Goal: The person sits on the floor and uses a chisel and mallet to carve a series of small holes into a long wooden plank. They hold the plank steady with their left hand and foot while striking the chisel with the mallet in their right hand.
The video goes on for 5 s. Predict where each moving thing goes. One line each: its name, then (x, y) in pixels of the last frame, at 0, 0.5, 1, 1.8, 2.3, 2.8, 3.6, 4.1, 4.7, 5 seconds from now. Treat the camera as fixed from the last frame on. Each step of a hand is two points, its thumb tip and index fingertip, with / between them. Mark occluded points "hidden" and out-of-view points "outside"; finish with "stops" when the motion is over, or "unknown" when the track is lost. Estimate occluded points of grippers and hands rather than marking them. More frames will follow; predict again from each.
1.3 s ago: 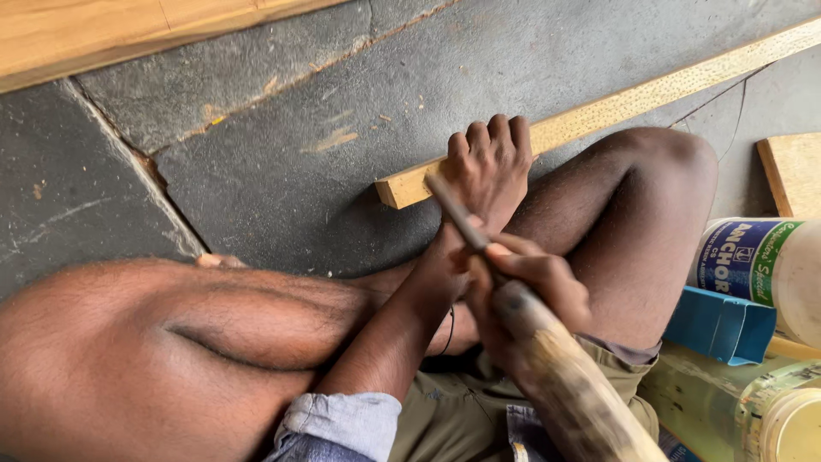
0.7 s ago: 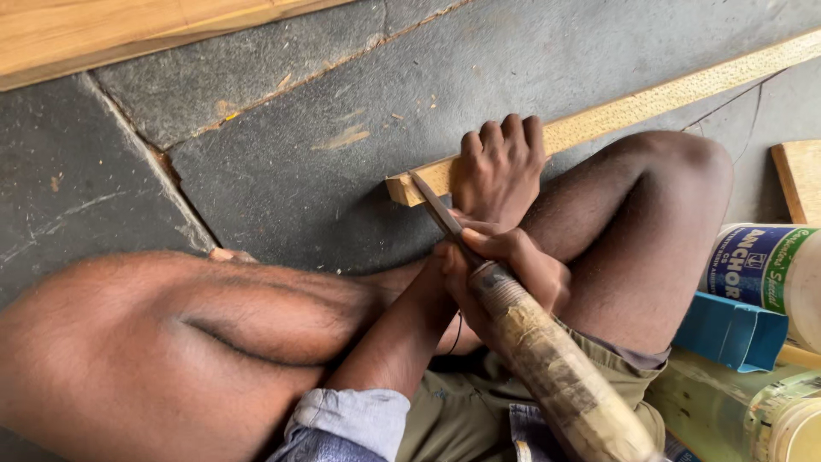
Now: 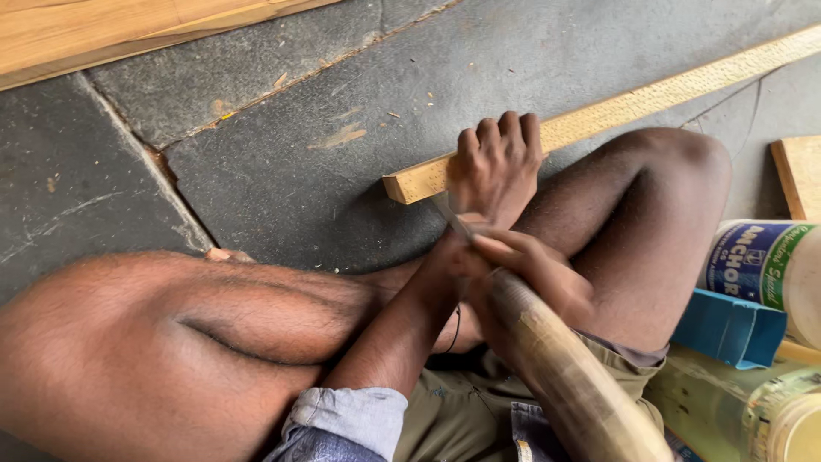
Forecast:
chisel with a thick wooden handle: (539, 331) (542, 331) (568, 333) (554, 327) (535, 322) (558, 335) (560, 328) (532, 326) (564, 326) (552, 317)
right hand: (470, 263)/(498, 252) (474, 252)/(497, 242) (496, 253)/(521, 235) (484, 243)/(511, 233) (470, 245)/(492, 233) (507, 262)/(515, 239) (492, 252)/(517, 246) (469, 244)/(491, 237) (500, 262)/(532, 246) (492, 245)/(522, 235)

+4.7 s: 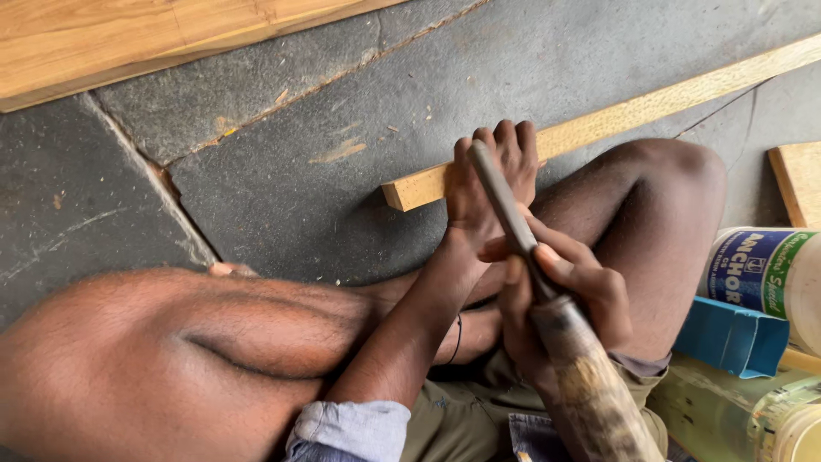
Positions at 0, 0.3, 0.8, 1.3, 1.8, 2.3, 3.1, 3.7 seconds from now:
chisel with a thick wooden handle: (564, 334) (553, 325) (557, 324) (529, 323) (550, 314) (546, 313) (542, 325) (590, 335)
right hand: (500, 270)/(531, 255) (492, 254)/(521, 244) (486, 253)/(514, 247) (461, 237)/(483, 228) (490, 256)/(518, 241) (482, 255)/(506, 232) (476, 251)/(498, 241) (536, 258)/(574, 250)

